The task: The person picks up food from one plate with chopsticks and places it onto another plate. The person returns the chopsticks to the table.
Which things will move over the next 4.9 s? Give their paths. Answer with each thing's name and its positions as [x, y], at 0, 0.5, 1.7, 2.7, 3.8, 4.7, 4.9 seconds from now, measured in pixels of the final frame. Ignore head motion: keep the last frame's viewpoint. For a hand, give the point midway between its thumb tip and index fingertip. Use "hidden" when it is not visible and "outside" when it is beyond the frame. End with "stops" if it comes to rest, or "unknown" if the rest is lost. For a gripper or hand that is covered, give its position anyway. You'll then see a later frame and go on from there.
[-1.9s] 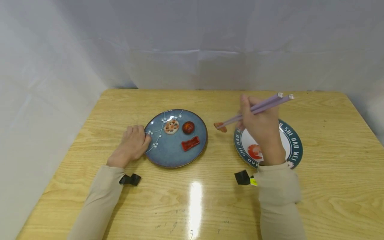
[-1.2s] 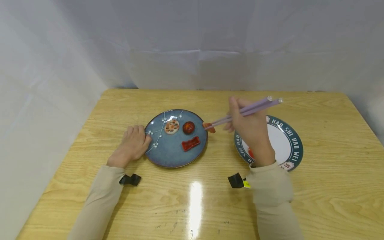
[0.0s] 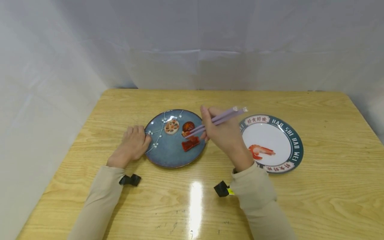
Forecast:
purple chopsticks: [215, 122] [209, 125] [185, 140] [187, 137] [202, 127] [197, 131] [197, 131]
striped pork belly piece: [188, 135] [183, 138] [168, 153] [169, 154] [173, 146] [169, 150] [169, 150]
right hand: [196, 119] [192, 123] [170, 139] [170, 138] [184, 126] [180, 130] [180, 131]

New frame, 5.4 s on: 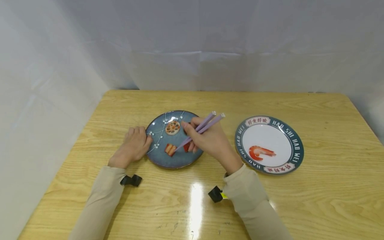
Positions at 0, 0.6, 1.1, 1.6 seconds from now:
purple chopsticks: [199, 131] [200, 131] [209, 125] [221, 120]
right hand: [181, 132] [182, 131] [191, 126] [199, 121]

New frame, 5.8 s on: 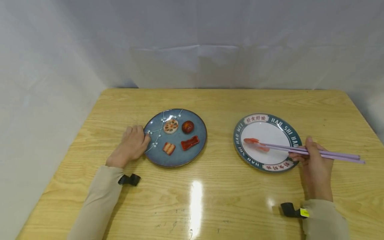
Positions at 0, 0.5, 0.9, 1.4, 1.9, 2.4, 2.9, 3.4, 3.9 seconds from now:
purple chopsticks: [311, 152] [311, 150] [310, 148] [304, 145] [298, 143] [296, 142] [291, 139] [280, 135] [266, 131]
orange shrimp: [256, 143] [256, 140] [254, 138] [250, 136] [245, 135] [245, 135] [240, 133] [231, 130] [219, 128]
right hand: [296, 140] [297, 139] [296, 136] [290, 133] [285, 129] [284, 129] [279, 126] [270, 122] [257, 119]

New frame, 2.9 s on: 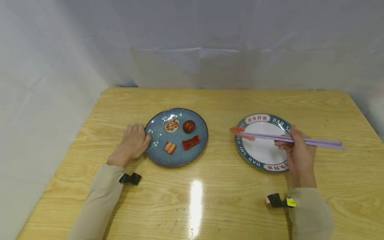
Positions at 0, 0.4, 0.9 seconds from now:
purple chopsticks: [292, 139] [281, 135] [267, 131]
orange shrimp: [241, 133] [232, 130] [220, 128]
right hand: [280, 126] [272, 122] [258, 119]

